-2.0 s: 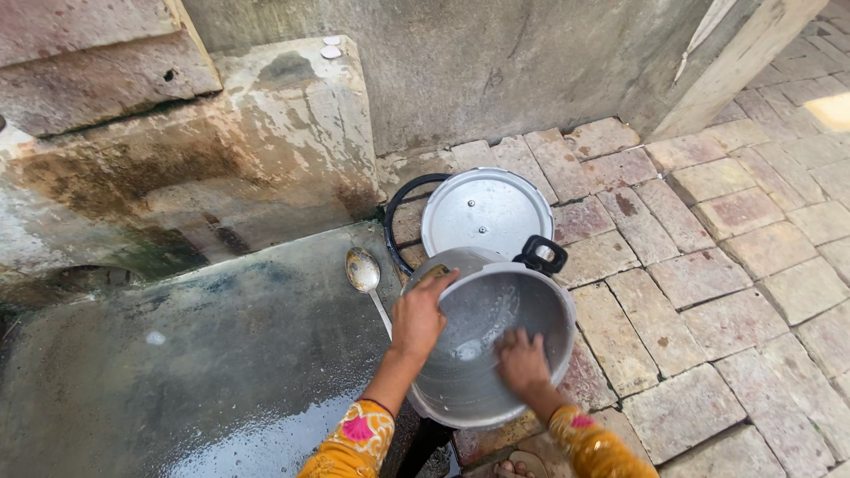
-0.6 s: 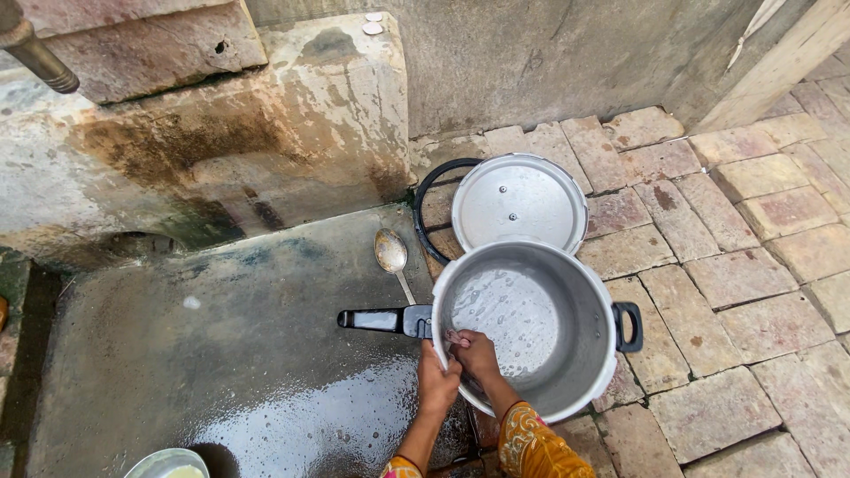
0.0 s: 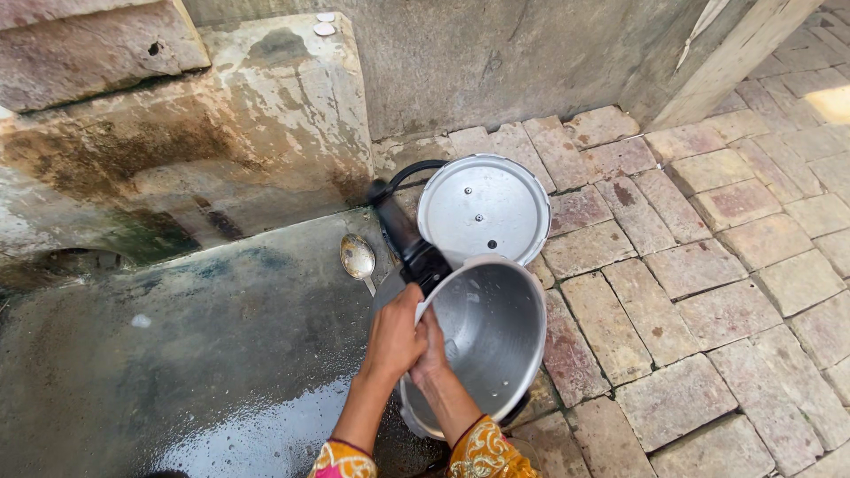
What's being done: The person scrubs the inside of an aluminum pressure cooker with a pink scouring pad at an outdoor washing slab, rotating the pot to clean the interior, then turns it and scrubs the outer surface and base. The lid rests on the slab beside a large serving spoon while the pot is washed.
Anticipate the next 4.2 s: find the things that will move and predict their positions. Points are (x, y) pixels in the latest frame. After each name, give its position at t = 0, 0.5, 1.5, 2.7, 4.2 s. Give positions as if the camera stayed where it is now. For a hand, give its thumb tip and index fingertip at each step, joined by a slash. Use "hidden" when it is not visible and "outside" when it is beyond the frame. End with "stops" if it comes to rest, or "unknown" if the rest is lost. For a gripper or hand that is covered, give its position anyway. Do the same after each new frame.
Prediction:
aluminum pressure cooker pot: (471, 345) (479, 322) (485, 326) stops
pink scouring pad: (442, 339) (448, 345) (443, 356) (431, 348) hidden
left hand: (420, 322)/(417, 302) (404, 332)/(396, 326) (459, 290)/(477, 269) (453, 283)/(474, 262) (449, 290)/(468, 263)
right hand: (423, 312)/(407, 305) (438, 349)/(446, 341) (446, 355)/(446, 342) (435, 345)/(439, 338) (428, 330)/(431, 323)

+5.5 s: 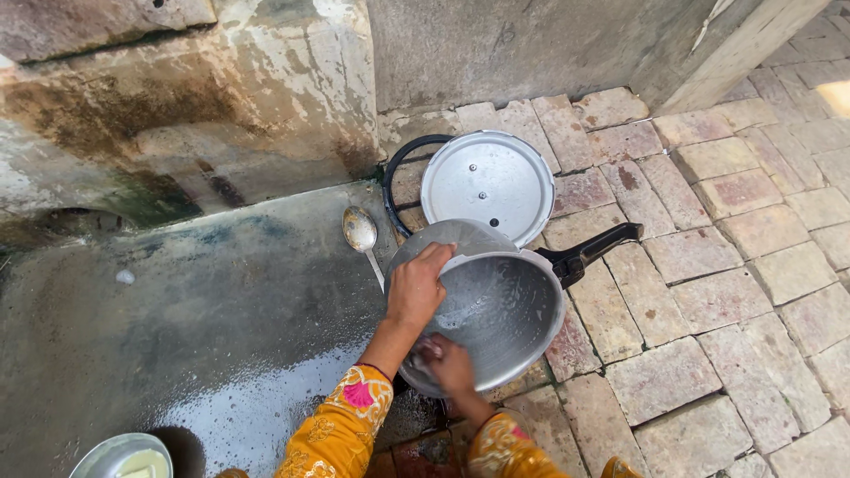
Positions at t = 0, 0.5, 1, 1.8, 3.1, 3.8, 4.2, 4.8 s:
aluminum pressure cooker pot: (475, 309) (482, 307) (480, 306) (484, 309) (513, 311) (529, 311) (508, 316) (492, 334)
left hand: (432, 273)/(453, 246) (437, 278)/(456, 244) (434, 276)/(454, 240) (442, 278)/(458, 260) (518, 423)/(524, 350) (513, 406)/(524, 333) (440, 329)/(456, 296) (464, 278)/(467, 245)
right hand: (434, 349)/(435, 336) (413, 333)/(412, 329) (430, 338)/(434, 332) (421, 339)/(418, 322) (444, 343)/(445, 328) (498, 340)/(495, 328) (514, 276)/(499, 269) (509, 330)/(508, 317)

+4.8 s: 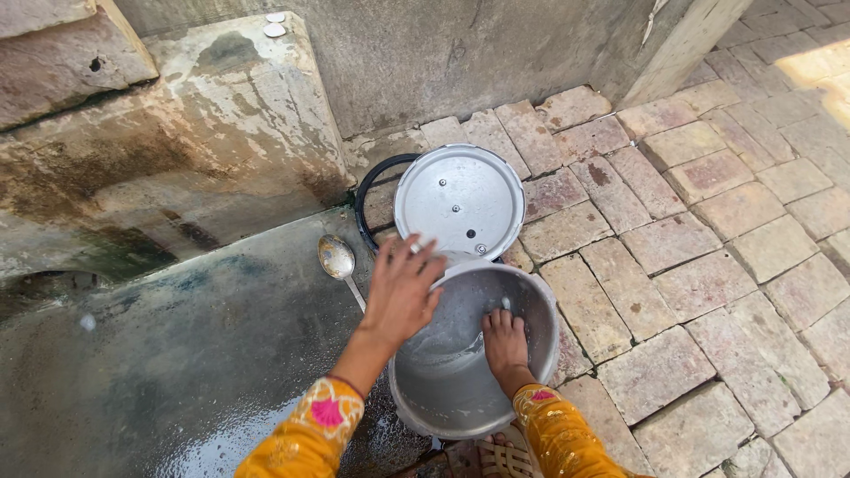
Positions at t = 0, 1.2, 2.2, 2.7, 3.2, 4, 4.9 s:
aluminum pressure cooker pot: (474, 345) (482, 305) (461, 305) stops
pink scouring pad: hidden hidden (466, 344) (480, 339) (492, 335) hidden hidden
left hand: (429, 295)/(427, 262) (465, 276)/(482, 261) (426, 279)/(431, 260) (424, 281)/(427, 260) (428, 285)/(429, 263) (421, 284)/(421, 264) (407, 290)/(407, 273)
right hand: (490, 339)/(489, 327) (415, 345)/(424, 323) (457, 342)/(464, 342) (467, 337)/(479, 335) (477, 352)/(486, 338) (414, 341)/(418, 342) (470, 340)/(480, 334)

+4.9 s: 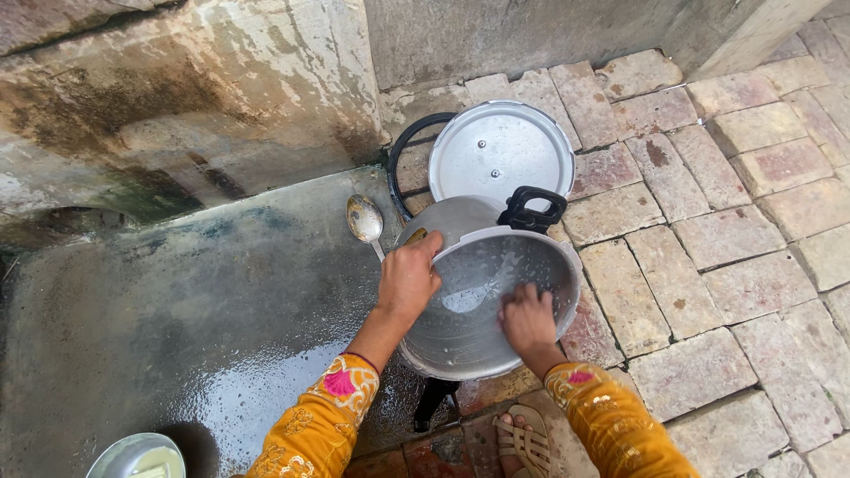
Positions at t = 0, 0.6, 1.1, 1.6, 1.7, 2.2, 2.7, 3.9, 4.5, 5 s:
aluminum pressure cooker pot: (487, 291) (486, 293) (487, 293) (505, 287) (504, 295) (489, 304) (497, 295) (498, 299) (488, 299) (498, 298)
pink scouring pad: hidden hidden (453, 362) (442, 339) (446, 330) (453, 345) hidden hidden (484, 307) hidden
left hand: (431, 268)/(432, 250) (441, 269)/(440, 250) (452, 255)/(457, 236) (441, 280)/(403, 246) (443, 285)/(393, 256) (423, 282)/(432, 222) (440, 274)/(456, 227) (449, 273)/(472, 225) (452, 274)/(477, 227) (448, 275)/(467, 227)
right hand: (490, 323)/(502, 318) (507, 316)/(512, 306) (442, 377)/(455, 342) (429, 346)/(441, 324) (426, 323)/(434, 307) (458, 346)/(452, 334) (414, 297)/(428, 283) (453, 312)/(452, 298) (473, 319)/(479, 310) (438, 313)/(438, 291)

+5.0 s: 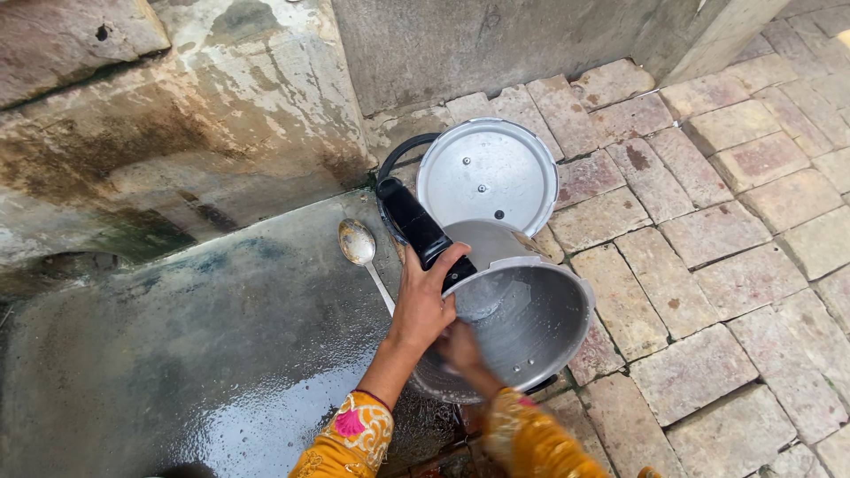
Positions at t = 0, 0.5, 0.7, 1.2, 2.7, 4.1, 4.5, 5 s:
aluminum pressure cooker pot: (495, 313) (496, 313) (492, 313) (492, 316) (493, 315) (499, 318) (467, 326) (471, 322)
pink scouring pad: hidden hidden hidden hidden hidden (433, 356) (405, 385) hidden
left hand: (446, 293)/(462, 246) (450, 294)/(468, 245) (447, 292)/(460, 240) (444, 294)/(461, 244) (455, 297)/(473, 245) (434, 310)/(440, 250) (438, 303)/(474, 268) (452, 293)/(476, 254)
right hand: (438, 329)/(436, 307) (414, 327)/(422, 309) (488, 323)/(489, 315) (448, 316)/(453, 298) (507, 307)/(501, 282) (419, 372)/(431, 335) (385, 387)/(400, 348) (448, 344)/(448, 329)

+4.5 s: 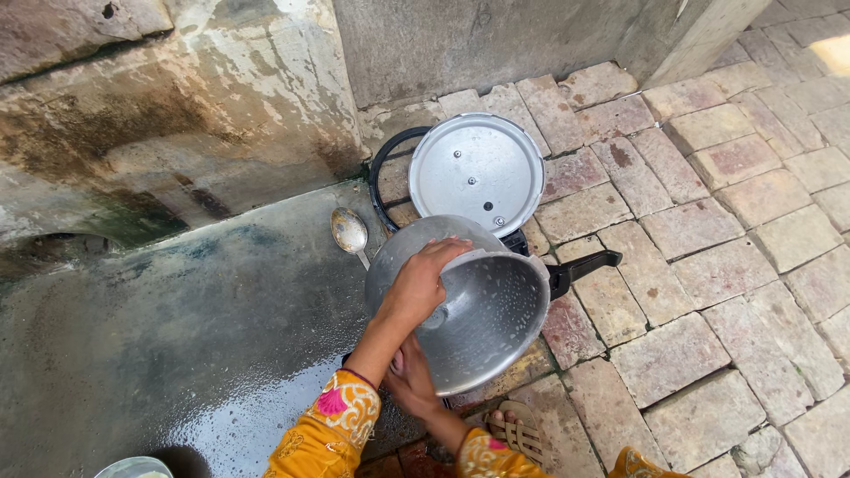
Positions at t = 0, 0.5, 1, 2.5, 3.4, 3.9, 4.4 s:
pink scouring pad: (398, 361) hidden hidden hidden (411, 332) (442, 346) (422, 331)
left hand: (432, 281)/(467, 247) (445, 271)/(469, 234) (446, 260)/(468, 228) (409, 273)/(432, 230) (405, 272)/(419, 229) (388, 292)/(388, 253) (387, 289)/(389, 251)
right hand: (379, 363)/(394, 327) (439, 328)/(439, 313) (480, 281)/(477, 269) (493, 282)/(486, 270) (410, 344)/(406, 326) (456, 345)/(449, 346) (434, 333)/(423, 329)

